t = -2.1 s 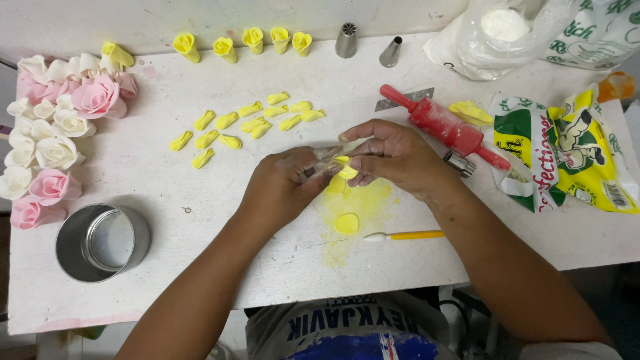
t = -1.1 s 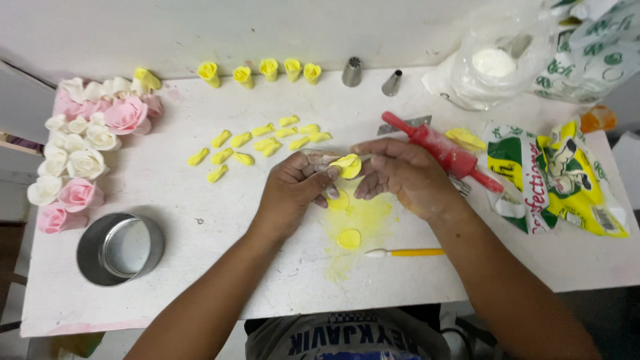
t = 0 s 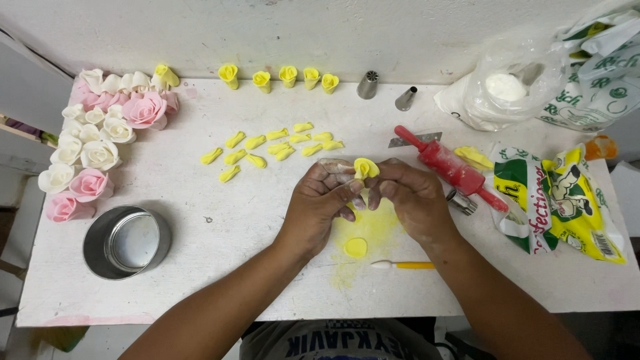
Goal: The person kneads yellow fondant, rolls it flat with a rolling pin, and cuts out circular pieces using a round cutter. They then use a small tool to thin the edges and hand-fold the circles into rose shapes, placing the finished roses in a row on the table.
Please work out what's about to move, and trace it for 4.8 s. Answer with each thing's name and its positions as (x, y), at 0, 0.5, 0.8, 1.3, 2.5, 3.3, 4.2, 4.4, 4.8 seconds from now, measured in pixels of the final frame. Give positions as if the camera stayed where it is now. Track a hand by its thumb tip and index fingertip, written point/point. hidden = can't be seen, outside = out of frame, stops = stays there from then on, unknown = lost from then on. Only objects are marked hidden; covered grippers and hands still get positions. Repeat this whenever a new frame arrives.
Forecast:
yellow fondant rose: (365, 169) (372, 179) (370, 179) (367, 177) (369, 186) (378, 192) stops
left hand: (358, 184)/(353, 172) (368, 196)/(363, 178) (367, 193)/(367, 176) (366, 191)/(368, 175) (361, 193)/(366, 183) (367, 201)/(373, 190) (365, 207)/(376, 196) (369, 202)/(376, 190) (367, 202)/(371, 192)
right hand: (385, 184)/(372, 174) (378, 190)/(375, 179) (377, 188)/(374, 180) (381, 181)/(376, 180) (395, 186)/(391, 174) (387, 217)/(380, 170) (379, 212)/(376, 187) (383, 209)/(384, 176) (392, 187)/(392, 182)

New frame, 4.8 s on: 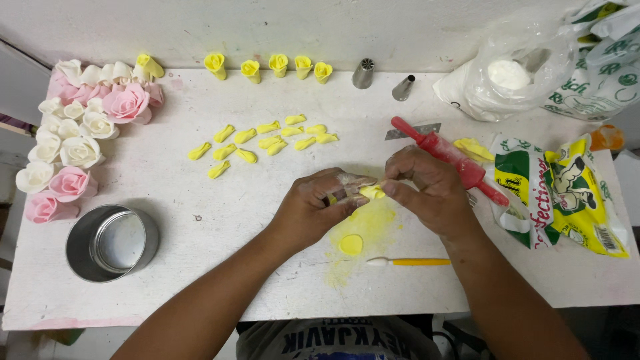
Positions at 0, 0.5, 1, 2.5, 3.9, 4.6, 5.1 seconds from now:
yellow fondant rose: (372, 191) (367, 181) (327, 144) (340, 158) (359, 190) (357, 190) (357, 176)
round yellow fondant petal: hidden hidden (339, 205) (372, 195) (359, 193) (357, 192) hidden
left hand: (362, 200)/(366, 189) (363, 193)/(361, 172) (328, 165)/(322, 146) (340, 174)/(323, 169) (351, 198)/(345, 191) (349, 197)/(346, 190) (347, 188)/(338, 179)
right hand: (389, 183)/(388, 178) (390, 168)/(370, 165) (353, 205)/(345, 188) (355, 202)/(352, 197) (369, 180)/(361, 175) (377, 177)/(362, 165) (388, 171)/(367, 154)

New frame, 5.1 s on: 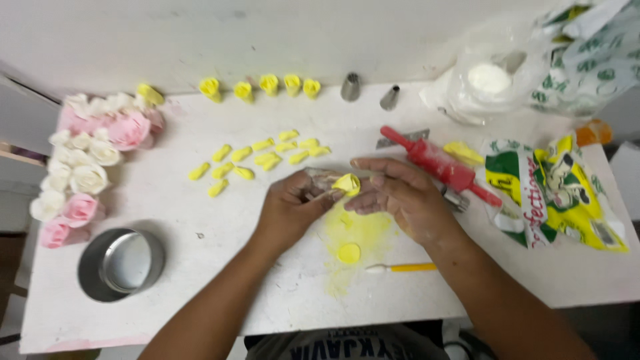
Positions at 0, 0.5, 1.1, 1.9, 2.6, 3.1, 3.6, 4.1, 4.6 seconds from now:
yellow fondant rose: (347, 184) (350, 189) (352, 192) (350, 188) (351, 192) (357, 189) (352, 194) (365, 204) (364, 201)
left hand: (338, 197)/(329, 188) (342, 202)/(338, 190) (350, 208)/(347, 195) (348, 205)/(344, 184) (348, 208)/(348, 188) (348, 212)/(350, 192) (348, 214)/(348, 194) (358, 219)/(362, 193) (356, 216)/(357, 193)
right hand: (375, 178)/(356, 163) (359, 201)/(358, 197) (358, 201)/(366, 200) (359, 199)/(356, 191) (360, 202)/(356, 197) (361, 205)/(352, 198) (362, 208)/(361, 205) (375, 196)/(377, 203) (384, 184)/(378, 196)

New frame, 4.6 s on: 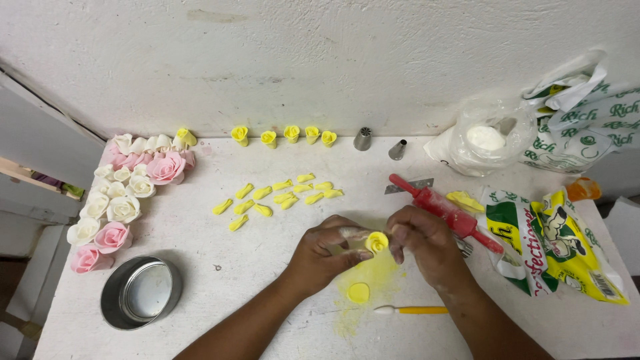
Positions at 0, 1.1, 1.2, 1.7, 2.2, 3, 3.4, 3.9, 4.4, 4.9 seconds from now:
yellow fondant rose: (376, 242) (329, 209) (315, 198) (322, 202) (331, 209) (345, 224) (367, 234) stops
round yellow fondant petal: (358, 292) (358, 292) (358, 292) (351, 281) (354, 283) (357, 252) (363, 235) (364, 238) hidden hidden
left hand: (368, 255)/(370, 235) (335, 225)/(330, 207) (323, 216)/(315, 200) (327, 219)/(318, 203) (334, 225)/(326, 209) (345, 237)/(338, 217) (355, 242)/(353, 226) stops
right hand: (394, 227)/(389, 238) (365, 277)/(359, 264) (364, 300)/(353, 270) (358, 291)/(350, 270) (362, 293)/(354, 271) (367, 255)/(364, 245) (379, 226)/(374, 217) (378, 226)/(373, 216) (380, 230)/(373, 213) (389, 227)/(380, 210)

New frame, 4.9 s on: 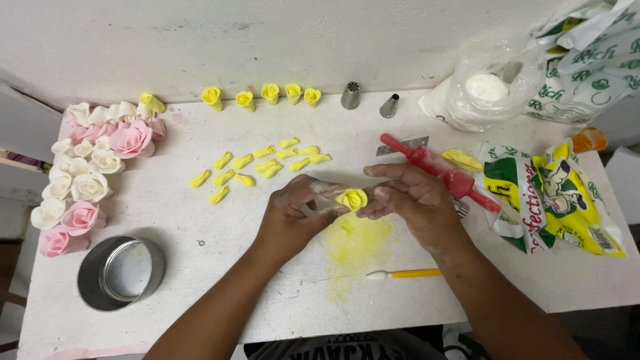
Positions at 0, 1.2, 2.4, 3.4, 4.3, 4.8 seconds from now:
yellow fondant rose: (352, 199) (338, 195) (337, 231) (382, 210) (452, 145) (405, 154)
left hand: (344, 209)/(341, 192) (342, 214)/(338, 196) (328, 237)/(331, 212) (378, 244)/(383, 227) (357, 268)/(366, 223) (329, 240)/(332, 204)
right hand: (378, 192)/(367, 174) (355, 205)/(353, 201) (351, 227)/(328, 220) (379, 206)/(367, 204) (445, 147)/(428, 146) (401, 160)/(379, 154)

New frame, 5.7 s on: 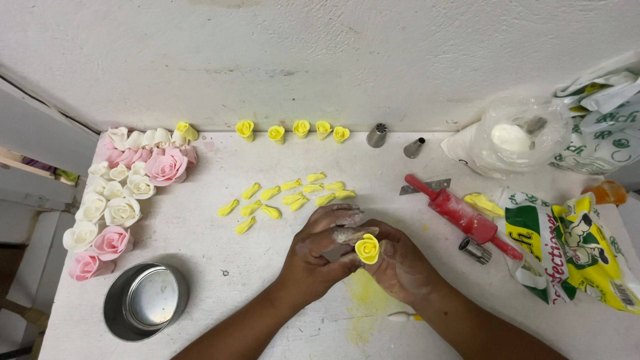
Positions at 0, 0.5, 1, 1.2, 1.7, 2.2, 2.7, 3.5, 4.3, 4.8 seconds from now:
yellow fondant rose: (367, 249) (362, 247) (359, 243) (358, 243) (365, 246) (365, 244) (367, 250) (363, 243) (365, 244) (358, 227)
left hand: (366, 254)/(366, 228) (366, 257)/(364, 236) (367, 263)/(361, 240) (367, 263)/(359, 238) (362, 256)/(356, 232) (359, 254)/(354, 230) (359, 258)/(356, 233) (358, 250)/(354, 226) (360, 252)/(355, 228) (362, 241)/(357, 229)
right hand: (381, 245)/(357, 233) (378, 254)/(353, 237) (376, 260)/(352, 247) (375, 259)/(350, 245) (387, 245)/(387, 216) (379, 258)/(378, 221) (363, 273)/(360, 230) (377, 258)/(375, 211) (380, 251)/(374, 209) (369, 253)/(367, 200)

